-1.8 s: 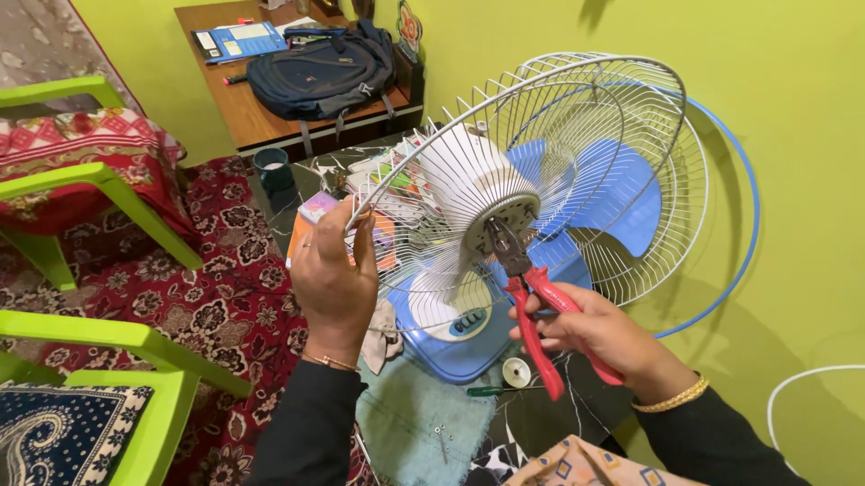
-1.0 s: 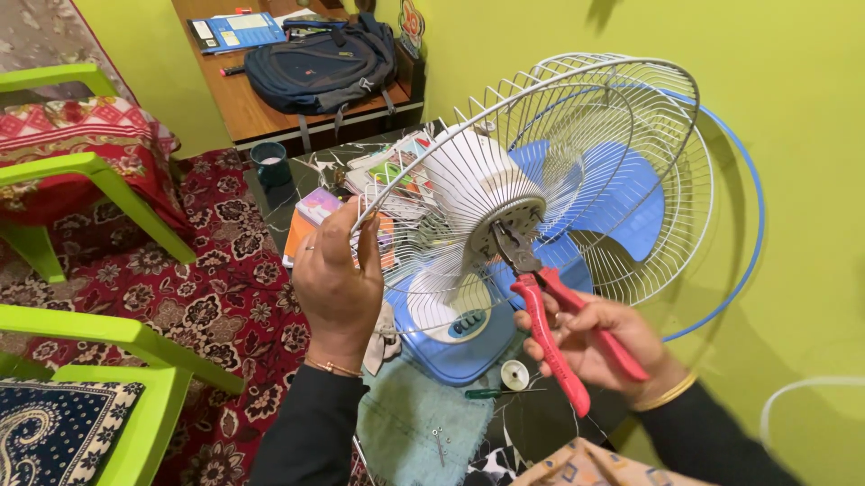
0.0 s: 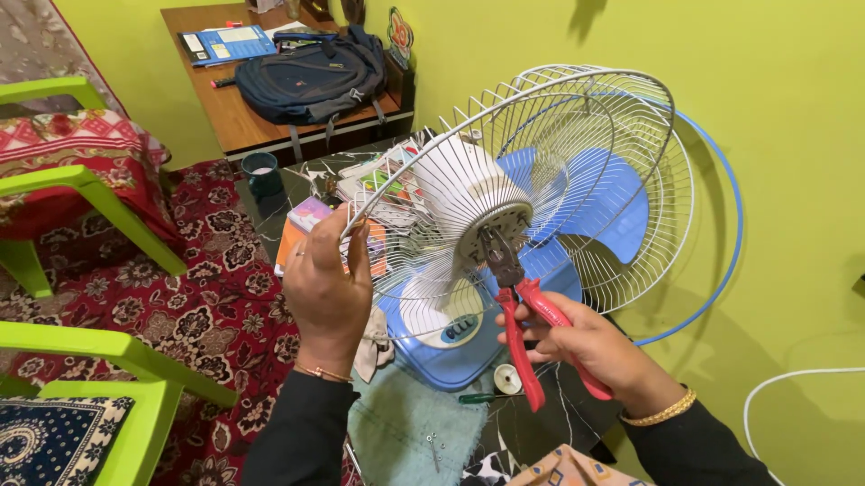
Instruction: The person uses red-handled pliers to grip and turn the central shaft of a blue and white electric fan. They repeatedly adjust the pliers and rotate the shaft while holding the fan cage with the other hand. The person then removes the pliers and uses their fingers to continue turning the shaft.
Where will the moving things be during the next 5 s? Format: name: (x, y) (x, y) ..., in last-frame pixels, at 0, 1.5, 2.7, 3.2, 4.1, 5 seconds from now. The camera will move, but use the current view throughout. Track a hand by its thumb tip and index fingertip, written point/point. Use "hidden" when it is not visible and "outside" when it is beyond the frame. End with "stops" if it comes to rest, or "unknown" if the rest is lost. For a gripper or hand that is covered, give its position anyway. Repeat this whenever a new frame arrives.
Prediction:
right hand: (548, 334)/(515, 302) (550, 349)/(506, 306) (552, 325)/(516, 300) (556, 328)/(509, 286) (546, 342)/(508, 301) (543, 332)/(509, 304)

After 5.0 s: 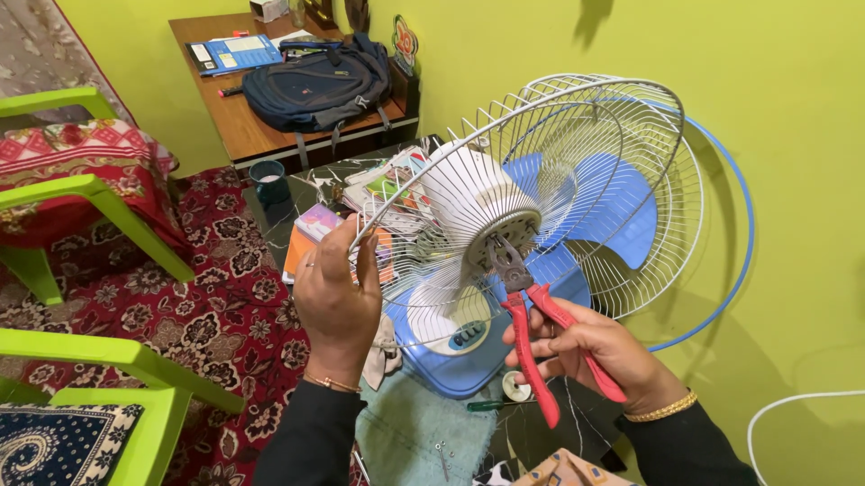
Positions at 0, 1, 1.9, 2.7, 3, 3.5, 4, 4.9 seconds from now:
right hand: (551, 342)/(516, 313) (568, 328)/(534, 313) (546, 354)/(509, 303) (562, 332)/(518, 300) (566, 341)/(521, 304) (569, 337)/(522, 304) (566, 338)/(535, 316) (552, 351)/(509, 308)

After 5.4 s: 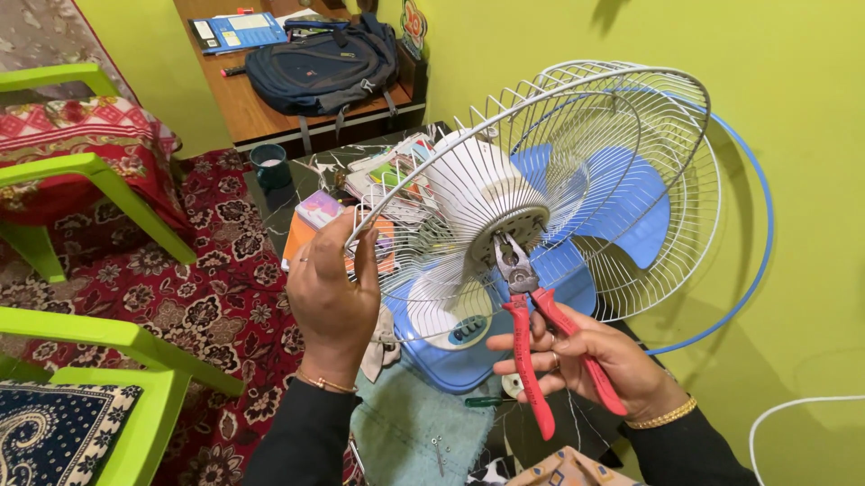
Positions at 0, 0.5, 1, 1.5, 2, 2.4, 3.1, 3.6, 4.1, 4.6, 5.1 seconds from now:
red-handled pliers: (532, 305) (535, 302) (541, 299) (533, 305) (527, 317) (534, 308) (531, 303) (535, 304) (542, 301) (547, 317) (530, 353)
right hand: (563, 343)/(517, 304) (563, 344)/(525, 317) (567, 335)/(549, 324) (564, 333)/(513, 310) (546, 381)/(509, 320) (555, 354)/(516, 310) (557, 349)/(516, 309) (556, 331)/(523, 314) (569, 324)/(540, 320) (582, 340)/(540, 318) (570, 416)/(507, 361)

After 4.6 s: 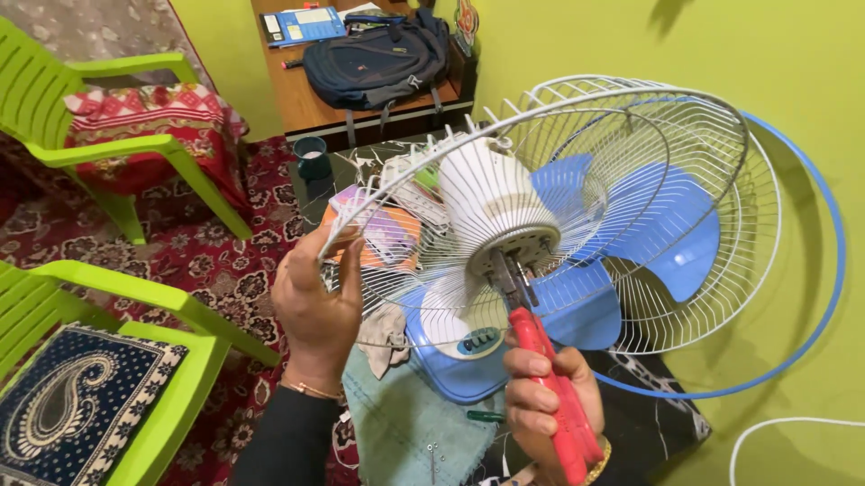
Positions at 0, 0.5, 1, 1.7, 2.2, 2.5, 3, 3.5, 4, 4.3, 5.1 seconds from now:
red-handled pliers: (528, 329) (508, 365) (509, 335) (510, 318) (512, 315) (514, 316) (514, 310) (507, 319) (515, 311) (516, 311) (508, 313)
left hand: (359, 242)/(332, 229) (354, 241)/(328, 224) (351, 235)/(325, 219) stops
right hand: (564, 358)/(521, 330) (541, 436)/(485, 371) (545, 423)/(493, 373) (547, 391)/(505, 350) (549, 382)/(512, 348) (548, 379)/(518, 352) (555, 367)/(532, 345) (547, 385)/(492, 337) (548, 370)/(515, 344) (551, 371)/(519, 344) (546, 376)/(494, 336)

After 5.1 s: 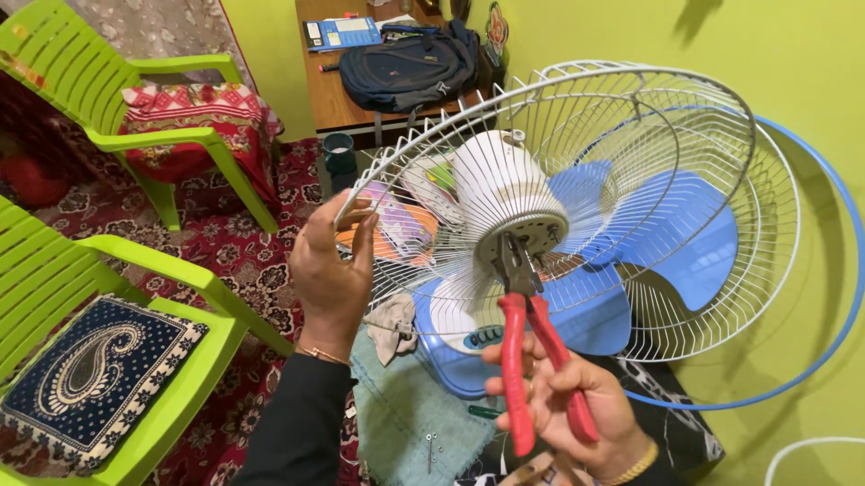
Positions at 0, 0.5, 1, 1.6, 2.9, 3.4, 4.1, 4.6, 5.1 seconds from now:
red-handled pliers: (526, 312) (529, 315) (532, 312) (529, 309) (536, 311) (533, 313) (531, 314) (517, 336) (520, 335)
right hand: (560, 380)/(510, 334) (557, 376)/(520, 345) (566, 371)/(536, 348) (563, 371)/(544, 355) (560, 369)/(539, 352) (561, 369)/(540, 352) (559, 370)/(537, 355) (543, 395)/(503, 360) (534, 387)/(510, 366)

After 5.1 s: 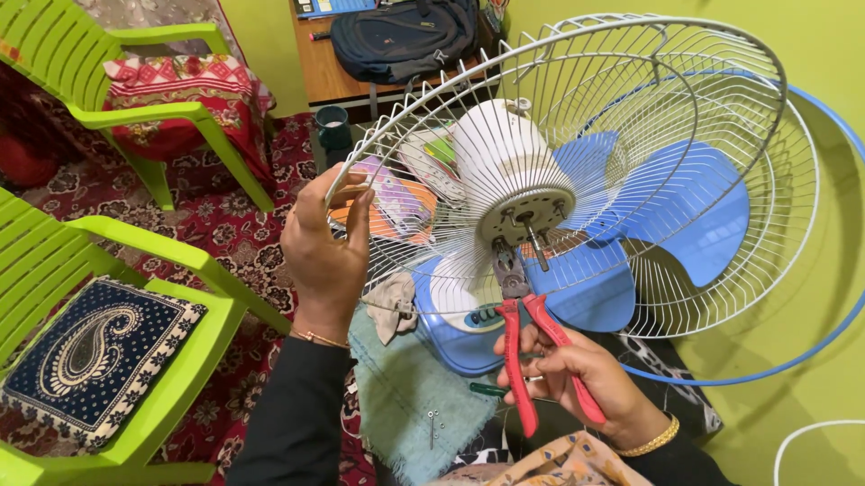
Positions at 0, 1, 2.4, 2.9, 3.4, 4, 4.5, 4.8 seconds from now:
red-handled pliers: (523, 312) (520, 316) (515, 316) (507, 325) (520, 317) (529, 312) (510, 330) (510, 327)
right hand: (538, 365)/(513, 344) (532, 367)/(507, 348) (544, 372)/(499, 350) (530, 380)/(497, 358) (537, 367)/(510, 348) (558, 358)/(532, 340) (536, 385)/(498, 360) (529, 381)/(502, 359)

